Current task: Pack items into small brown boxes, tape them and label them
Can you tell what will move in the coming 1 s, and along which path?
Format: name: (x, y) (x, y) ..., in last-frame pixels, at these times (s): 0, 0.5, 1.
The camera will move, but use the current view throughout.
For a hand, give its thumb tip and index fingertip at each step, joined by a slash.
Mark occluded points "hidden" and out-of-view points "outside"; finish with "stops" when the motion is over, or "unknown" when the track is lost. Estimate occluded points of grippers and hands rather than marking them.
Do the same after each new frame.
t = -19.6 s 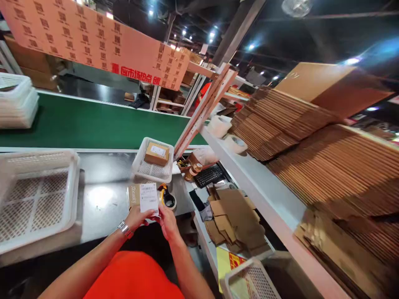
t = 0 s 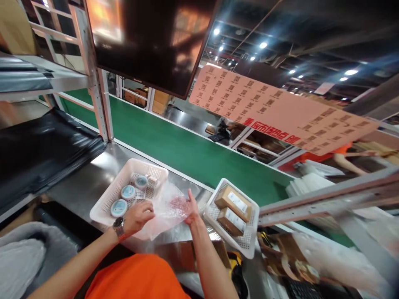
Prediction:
clear bubble wrap pouch: (168, 208) (188, 199) (181, 205)
left hand: (151, 214)/(154, 221) (126, 209)/(123, 202) (149, 200)/(146, 196)
right hand: (185, 189)/(173, 200) (190, 195)/(195, 202) (176, 193)/(182, 199)

